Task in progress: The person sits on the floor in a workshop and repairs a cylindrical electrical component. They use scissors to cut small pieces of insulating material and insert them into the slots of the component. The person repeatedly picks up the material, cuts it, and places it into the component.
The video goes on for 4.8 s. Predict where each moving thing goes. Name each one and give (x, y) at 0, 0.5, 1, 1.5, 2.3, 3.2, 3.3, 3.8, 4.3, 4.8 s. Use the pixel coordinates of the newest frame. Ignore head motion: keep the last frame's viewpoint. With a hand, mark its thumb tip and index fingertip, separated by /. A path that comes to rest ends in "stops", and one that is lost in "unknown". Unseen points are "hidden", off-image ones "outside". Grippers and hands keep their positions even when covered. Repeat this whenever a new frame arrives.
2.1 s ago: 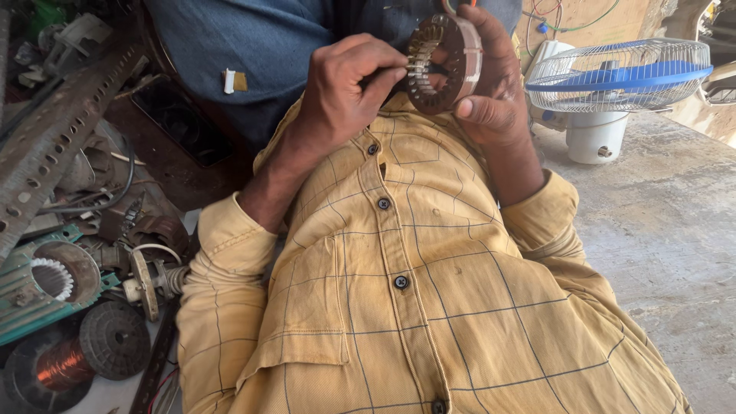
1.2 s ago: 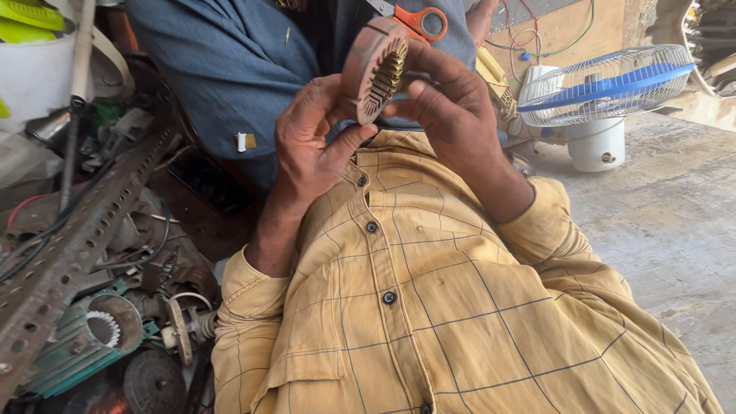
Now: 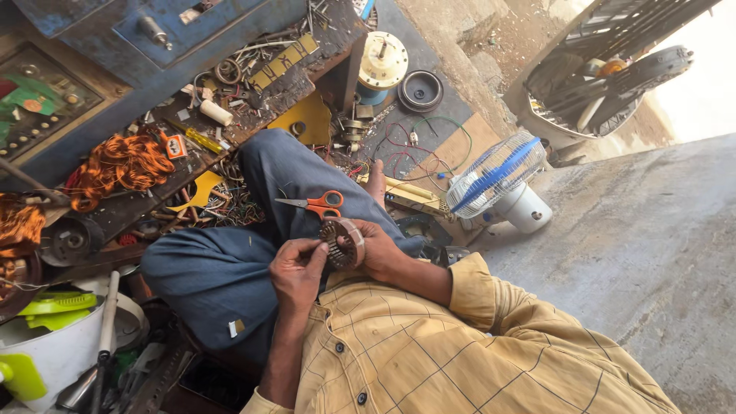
round slotted metal stator: (343, 243) (345, 241) (378, 236) (374, 239) (347, 238) (340, 237) (340, 235) (338, 232) stops
orange-handled scissors: (315, 205) (315, 205) (315, 205) (327, 213) (265, 279) (285, 259) (289, 257) (272, 256) (266, 257) (285, 255)
left hand: (323, 245)/(319, 243) (325, 256)/(322, 251) (320, 244)/(320, 216) (319, 218)/(320, 203) (295, 268)/(277, 262) (305, 248)/(297, 248) (309, 245)/(300, 244) (299, 242)/(294, 240) (294, 243)/(287, 241) (307, 239)/(301, 241)
right hand: (340, 237)/(328, 222) (341, 236)/(332, 223) (367, 236)/(355, 214) (367, 239)/(356, 225) (339, 237)/(334, 216) (330, 236)/(325, 213) stops

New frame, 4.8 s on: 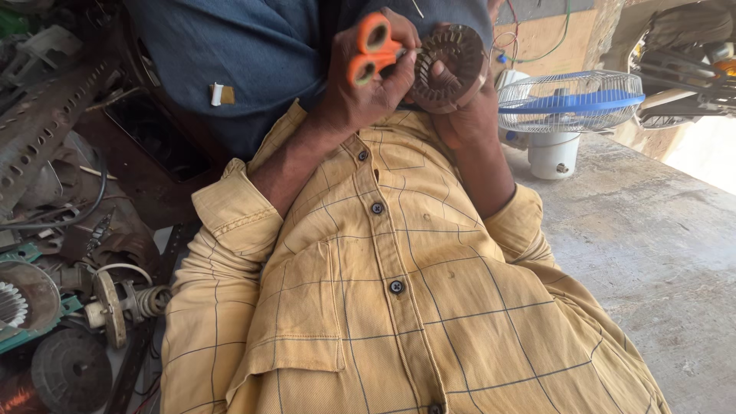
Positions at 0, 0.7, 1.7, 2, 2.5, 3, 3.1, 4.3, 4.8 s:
round slotted metal stator: (449, 68) (451, 73) (449, 74) (446, 70) (441, 68) (437, 70) (434, 72) (424, 105) (434, 110)
orange-handled scissors: (379, 52) (472, 147) (358, 77) (359, 42) (361, 40) (351, 35) (365, 38) (448, 111) (456, 127)
left hand: (414, 50)/(410, 47) (453, 135)/(441, 116) (401, 55)/(386, 38) (400, 49)/(400, 34) (401, 46)/(402, 36) (393, 40)/(395, 32) (402, 48)/(401, 33) (421, 119)/(405, 114) (416, 126)/(414, 101)
right hand: (439, 64)/(441, 30) (446, 73)/(443, 52) (443, 65)/(440, 20) (443, 61)/(442, 17) (439, 57)/(431, 29) (438, 62)/(438, 19) (435, 61)/(437, 18) (511, 23)/outside unknown

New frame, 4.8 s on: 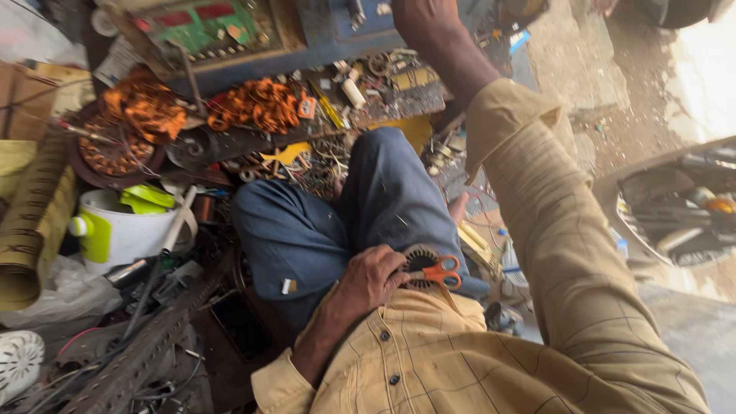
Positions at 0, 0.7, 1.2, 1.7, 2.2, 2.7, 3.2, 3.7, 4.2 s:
orange-handled scissors: (434, 274) (434, 274) (424, 270) (415, 267) (426, 267) (397, 275) (397, 272) stops
small yellowish insulating paper strip: hidden (373, 160) (358, 226) (359, 238) (367, 242) stops
left hand: (407, 278)/(402, 262) (361, 226)/(354, 206) (356, 230)/(355, 224) (358, 242)/(352, 226) (367, 243)/(367, 230) (371, 244)/(357, 227) (374, 242)/(355, 222) stops

